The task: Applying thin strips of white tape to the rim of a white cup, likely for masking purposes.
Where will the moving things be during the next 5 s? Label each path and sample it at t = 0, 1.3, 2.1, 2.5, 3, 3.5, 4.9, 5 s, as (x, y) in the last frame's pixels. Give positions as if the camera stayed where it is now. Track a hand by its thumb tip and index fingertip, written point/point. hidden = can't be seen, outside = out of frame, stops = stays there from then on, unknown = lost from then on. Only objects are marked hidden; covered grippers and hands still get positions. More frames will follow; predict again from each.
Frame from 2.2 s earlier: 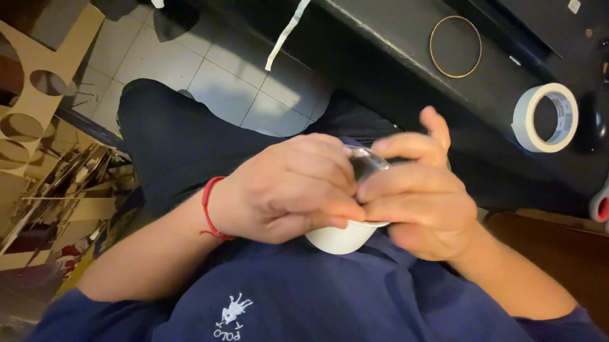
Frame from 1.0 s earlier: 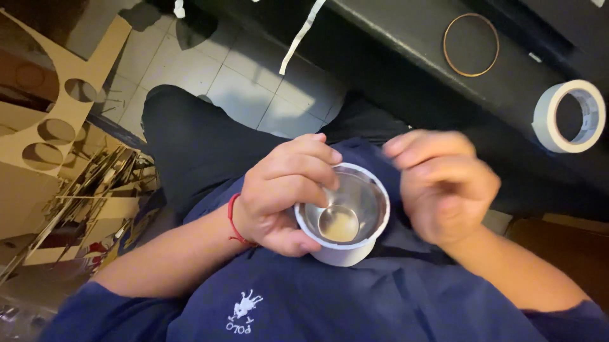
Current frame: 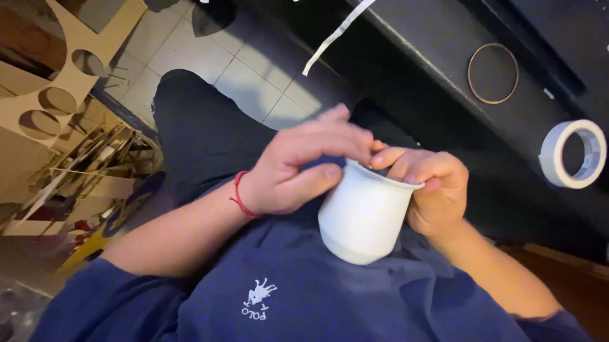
white cup with metal interior: (364, 211) (375, 204) (375, 207) (313, 179) (269, 165) (278, 175) (315, 193) (315, 193)
long thin white tape strip: (335, 35) (335, 35) (335, 35) (335, 35) (335, 35) outside (352, 175) (354, 175)
left hand: (339, 168)/(361, 160) (349, 170)/(357, 175) (375, 184)/(370, 192) (311, 164)/(308, 179) (258, 155)/(258, 171) (275, 153)/(267, 169) (341, 171)/(309, 176) (351, 172)/(309, 177)
right hand: (430, 186)/(408, 185) (424, 178)/(412, 178) (423, 181)/(406, 175) (387, 81)/(382, 55) (409, 1)/outside outside (356, 176)/(384, 214) (355, 175)/(387, 213)

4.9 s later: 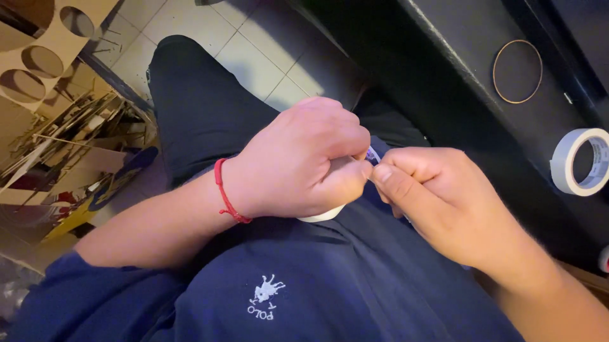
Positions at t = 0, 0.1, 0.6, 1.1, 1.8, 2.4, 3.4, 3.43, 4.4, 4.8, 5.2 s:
white cup with metal interior: (333, 185) (333, 185) (333, 184) (333, 185) (327, 177) (329, 176) (361, 190) (361, 190) (351, 183) (349, 185) (353, 188)
long thin white tape strip: (375, 169) (378, 169) (378, 168) (373, 167) (368, 166) (376, 166) (392, 179) (395, 180) (375, 175) (389, 172) (390, 173)
left hand: (363, 164)/(327, 166) (375, 166)/(328, 167) (367, 147)/(332, 164) (354, 167)/(328, 165) (359, 149)/(315, 154) (355, 143)/(318, 153) (372, 201)/(384, 175) (384, 195)/(392, 175) (362, 170)/(354, 175) (360, 161)/(351, 155) (365, 165)/(348, 161)
right hand: (377, 170)/(402, 211) (376, 169)/(405, 211) (385, 172)/(406, 213) (371, 170)/(425, 201) (379, 178)/(390, 199) (383, 175)/(390, 194) (388, 178)/(382, 188) (388, 176)/(382, 187) (380, 188)/(362, 182) (398, 183)/(391, 114) (396, 178)/(389, 111)

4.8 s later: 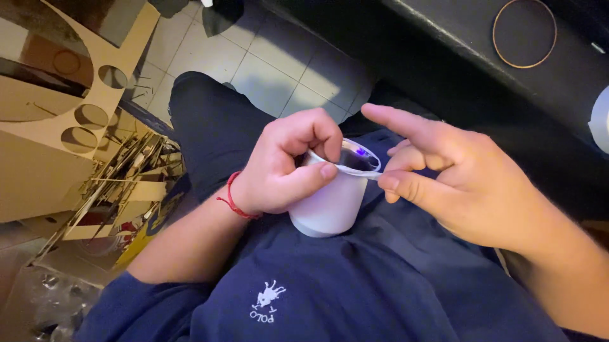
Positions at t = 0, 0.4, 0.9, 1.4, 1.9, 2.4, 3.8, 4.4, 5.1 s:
white cup with metal interior: (331, 190) (335, 193) (335, 183) (327, 181) (330, 177) (329, 173) (318, 171) (331, 199) (337, 216)
long thin white tape strip: (360, 174) (361, 174) (350, 167) (348, 165) (355, 164) (342, 163) (333, 150) (345, 174) (350, 192)
left hand: (336, 165)/(331, 160) (340, 170)/(328, 167) (339, 179)/(348, 148) (334, 170)/(343, 158) (339, 166)/(340, 166) (337, 165)/(352, 133) (320, 136)/(308, 147) (313, 148)/(306, 162) (321, 155)/(314, 170)
right hand: (385, 180)/(369, 112) (384, 175)/(367, 109) (367, 164)/(365, 175) (366, 169)/(357, 178) (369, 166)/(351, 134) (356, 166)/(357, 173) (353, 152)/(347, 150) (380, 179)/(363, 169) (401, 196)/(357, 166)

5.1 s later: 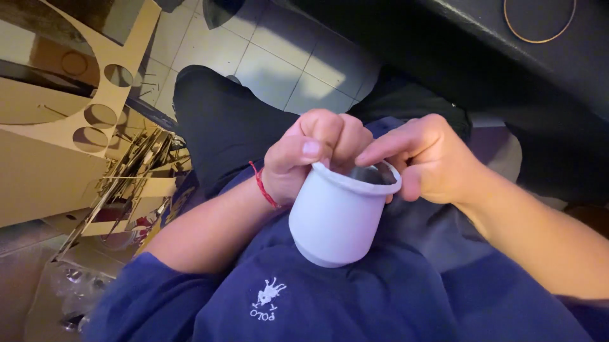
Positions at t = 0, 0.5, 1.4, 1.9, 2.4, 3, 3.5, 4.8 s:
white cup with metal interior: (341, 211) (339, 217) (327, 234) (337, 207) (336, 195) (325, 192) (309, 192) (175, 146)
long thin white tape strip: (354, 185) (341, 183) (340, 224) (342, 202) (349, 160) (341, 161) (320, 156) hidden
left hand: (321, 149)/(315, 164) (320, 164)/(326, 176) (307, 224)/(326, 223) (278, 184)/(315, 149) (320, 154)/(331, 151) (308, 154)/(323, 143) (313, 158)/(298, 159) (141, 124)/(159, 135)
right hand: (408, 188)/(362, 158) (371, 203)/(365, 187) (376, 241)/(350, 215) (385, 209)/(373, 206) (374, 170)/(357, 171) (368, 166)/(355, 175) (344, 160)/(335, 175) outside

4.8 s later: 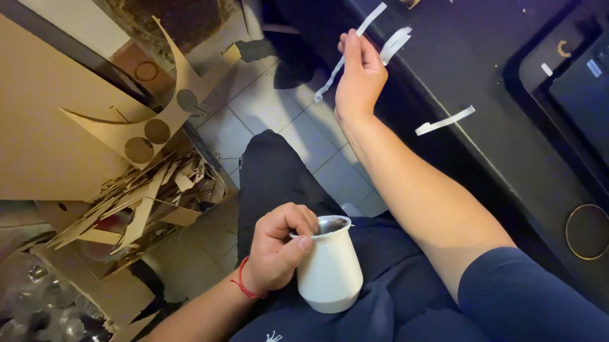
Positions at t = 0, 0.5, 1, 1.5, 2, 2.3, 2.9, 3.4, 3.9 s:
white cup with metal interior: (327, 264) (355, 282) (450, 340) outside outside outside outside outside outside
white tape strip with curled end: (345, 55) (375, 155) outside outside outside outside outside outside outside
left hand: (310, 238)/(306, 241) (348, 259)/(340, 257) (435, 315)/(451, 316) (482, 339)/(487, 337) outside (506, 341)/(478, 336) (505, 337)/(455, 314) (495, 330)/(450, 306) outside
right hand: (351, 38)/(347, 32) (376, 114)/(371, 91) outside outside outside outside (491, 334)/outside (486, 326)/(487, 338) outside

